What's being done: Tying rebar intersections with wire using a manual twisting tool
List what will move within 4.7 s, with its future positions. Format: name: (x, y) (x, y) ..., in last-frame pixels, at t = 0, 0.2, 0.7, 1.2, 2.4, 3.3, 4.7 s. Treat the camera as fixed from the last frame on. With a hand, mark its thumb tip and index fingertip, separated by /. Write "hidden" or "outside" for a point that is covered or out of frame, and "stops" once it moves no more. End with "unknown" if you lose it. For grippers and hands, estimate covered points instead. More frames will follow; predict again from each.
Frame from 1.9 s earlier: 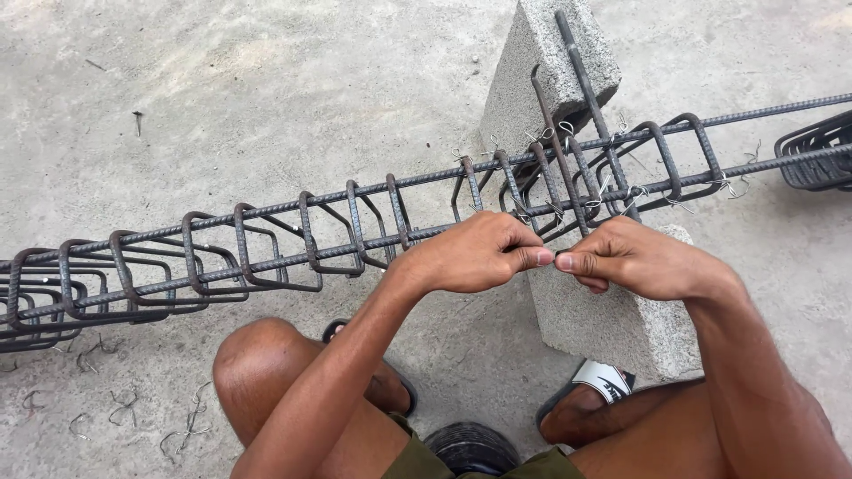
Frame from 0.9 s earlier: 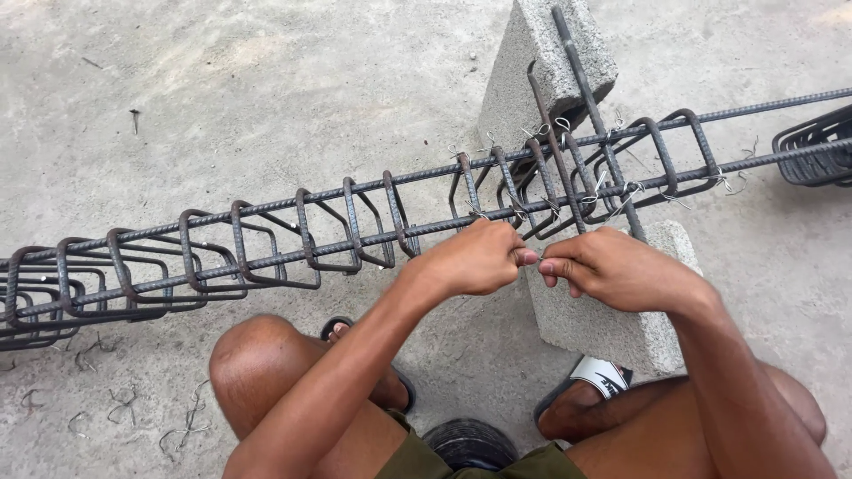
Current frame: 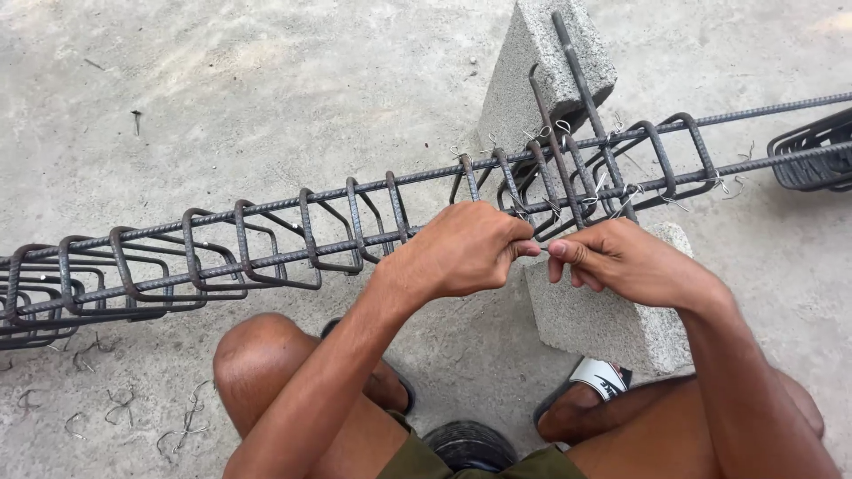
thin looped tie wire: (545, 249) (552, 256) (542, 245) (540, 236) (525, 240) (522, 210) (515, 198)
left hand: (516, 250)/(493, 260) (511, 262)/(508, 265) (525, 247)/(503, 265) (501, 236)/(502, 244) (520, 233)/(498, 259) (509, 190)/(482, 239) (506, 175)/(493, 224)
right hand: (551, 254)/(562, 290) (566, 259)/(583, 294) (560, 247)/(562, 268) (556, 251)/(566, 257) (549, 256)/(531, 245) (566, 221)/(548, 217) (561, 213)/(525, 182)

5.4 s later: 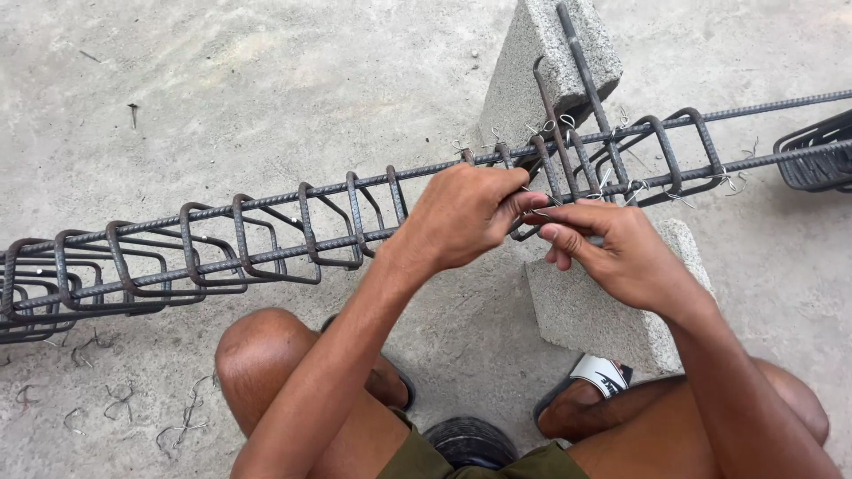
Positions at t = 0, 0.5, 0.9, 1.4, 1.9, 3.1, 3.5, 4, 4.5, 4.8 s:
T-handled hooked twisting tool: (563, 154) (563, 154) (563, 154) (563, 154) (563, 154) (563, 154) (563, 154) (563, 154) (560, 136) (572, 153)
thin looped tie wire: (535, 212) (554, 200) (551, 197) (540, 191) (534, 200) (525, 178) (519, 189) (500, 198) (405, 180) (401, 150)
left hand: (536, 196)/(510, 213) (553, 186)/(536, 221) (550, 184)/(524, 220) (529, 157)/(545, 183) (517, 146)/(533, 188) (500, 133)/(519, 167) (496, 130)/(512, 170) (500, 179)/(530, 189) (424, 168)/(435, 206) (401, 152)/(400, 172)
right hand: (550, 231)/(529, 220) (553, 207)/(571, 230) (555, 200)/(566, 224) (557, 220)/(541, 225) (564, 232)/(540, 244) (562, 211)/(547, 195) (550, 219)/(537, 217) (529, 245)/(517, 237) (574, 207)/(595, 194) (584, 209)/(583, 211)

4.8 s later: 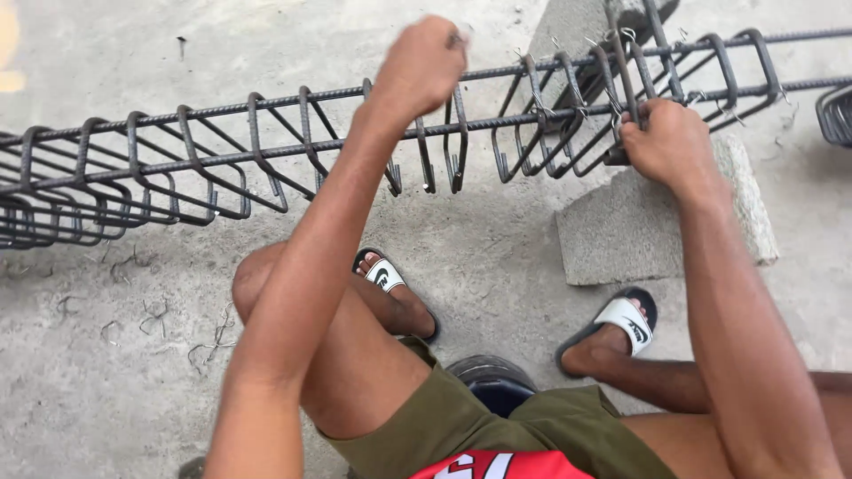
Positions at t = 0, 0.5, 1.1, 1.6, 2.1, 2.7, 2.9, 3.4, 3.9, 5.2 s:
T-handled hooked twisting tool: (623, 69) (429, 139) (441, 130) (451, 121) (458, 122) (457, 126) (469, 124) (489, 121) (481, 120) (707, 33)
thin looped tie wire: (461, 43) outside outside outside outside (433, 3) (432, 3) (433, 10) (437, 17) hidden
rectangular rebar stirrup: (461, 133) (461, 133) (461, 133) (456, 109) (458, 99) (463, 88) (461, 83) (470, 64) stops
left hand: (460, 46)/(456, 66) outside outside/(414, 6) outside/(415, 12) (423, 6)/(418, 18) (434, 11)/(429, 26) (433, 9)/(426, 24) (433, 15)/(427, 31) (435, 22)/(427, 36) (432, 71)/(440, 75)
right hand: (630, 129)/(626, 135) (439, 205)/(437, 164) (440, 192)/(452, 152) (452, 190)/(461, 151) (461, 192)/(467, 155) (464, 198)/(470, 157) (474, 197)/(480, 156) (487, 190)/(500, 152) (484, 189)/(494, 152) (726, 97)/(729, 69)

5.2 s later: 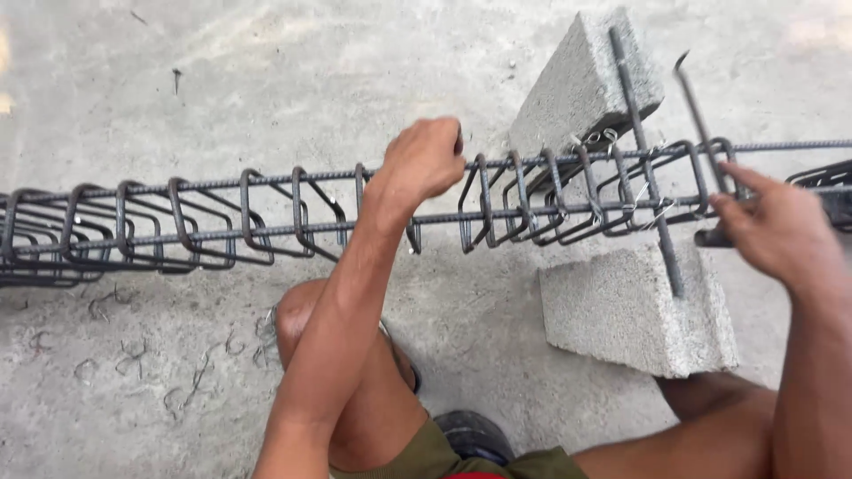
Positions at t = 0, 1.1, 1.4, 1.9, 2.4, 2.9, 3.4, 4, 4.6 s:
T-handled hooked twisting tool: (707, 144) (637, 139) stops
thin looped tie wire: hidden (543, 175) (542, 180) (556, 196) (565, 186) (578, 185) (569, 181) (539, 153) (509, 191)
left hand: (444, 159)/(451, 162) (545, 156)/(545, 164) (535, 164)/(535, 176) (557, 200)/(529, 202) (562, 170)/(546, 178) (579, 174)/(549, 181) (552, 150)/(527, 179) (508, 119)/(492, 148) (466, 164)/(461, 179)
right hand: (724, 203)/(727, 173) (569, 227)/(559, 190) (564, 215)/(550, 209) (582, 218)/(570, 202) (581, 210)/(585, 193) (599, 204)/(606, 205) (599, 210)/(598, 195) (582, 160)/(578, 149) (532, 194)/(529, 194)

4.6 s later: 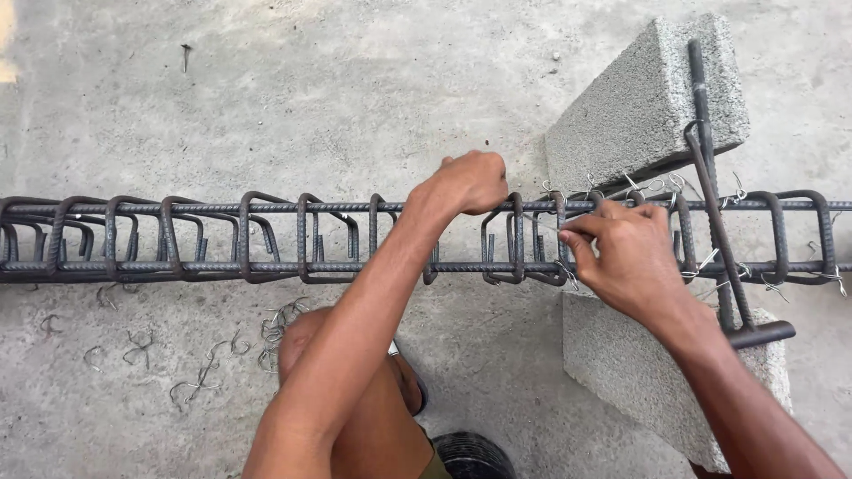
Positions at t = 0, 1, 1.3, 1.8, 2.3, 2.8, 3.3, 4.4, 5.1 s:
T-handled hooked twisting tool: (718, 226) (718, 226) (718, 226) (718, 226) (718, 226) (718, 226) (718, 226) (720, 228) (670, 335)
thin looped tie wire: (546, 228) (531, 207) (524, 207) (522, 205) (531, 198) (539, 191) (547, 197) (533, 187) hidden
left hand: (500, 190)/(491, 203) (497, 187)/(488, 181) (491, 182)/(477, 188) (493, 179)/(481, 170) (510, 174)/(519, 180) (532, 200)/(511, 179) (542, 208)/(516, 190) (505, 171)/(502, 174) (523, 174)/(528, 167)
right hand: (572, 238)/(569, 236) (546, 213)/(551, 214) (546, 216)/(548, 213) (538, 223)/(547, 220) (549, 200)/(552, 205) (546, 212)/(542, 187) (580, 207)/(576, 180) (724, 292)/(747, 307) (747, 392)/(730, 358)

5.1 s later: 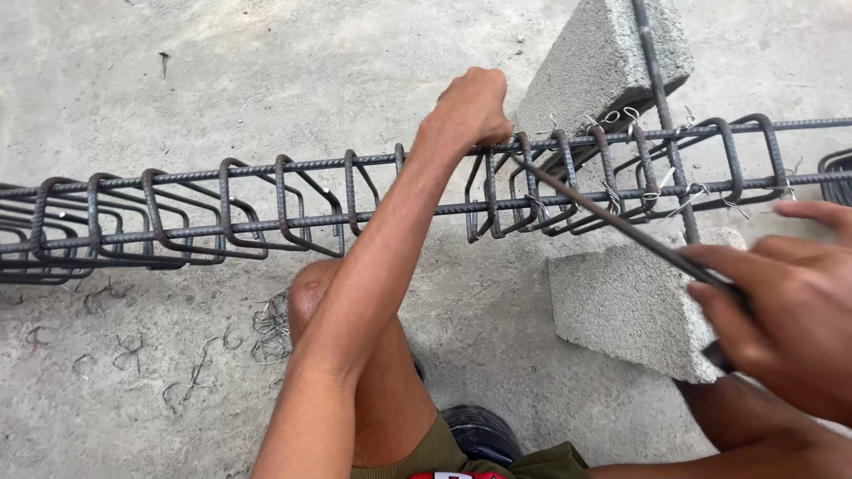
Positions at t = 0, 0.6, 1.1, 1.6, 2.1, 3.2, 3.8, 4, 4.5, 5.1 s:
T-handled hooked twisting tool: (619, 226) (583, 219) (577, 224) (572, 227) (564, 230) (565, 223) (573, 222) (577, 222) (577, 228) (577, 230)
left hand: (490, 131)/(493, 123) (503, 134)/(503, 120) (503, 137)/(500, 123) (495, 138)/(496, 124) (489, 140)/(490, 132) (481, 144)/(477, 142) (486, 149)/(482, 147) (489, 148)/(484, 146) (493, 144)/(474, 144) (494, 138)/(477, 146)
right hand: (702, 285)/(686, 258) (639, 268)/(643, 243) (634, 283)/(636, 258) (626, 285)/(624, 258) (608, 295)/(602, 247) (626, 273)/(597, 249) (650, 261)/(608, 247) (653, 257)/(611, 248) (649, 267)/(609, 260) (650, 274)/(608, 259)

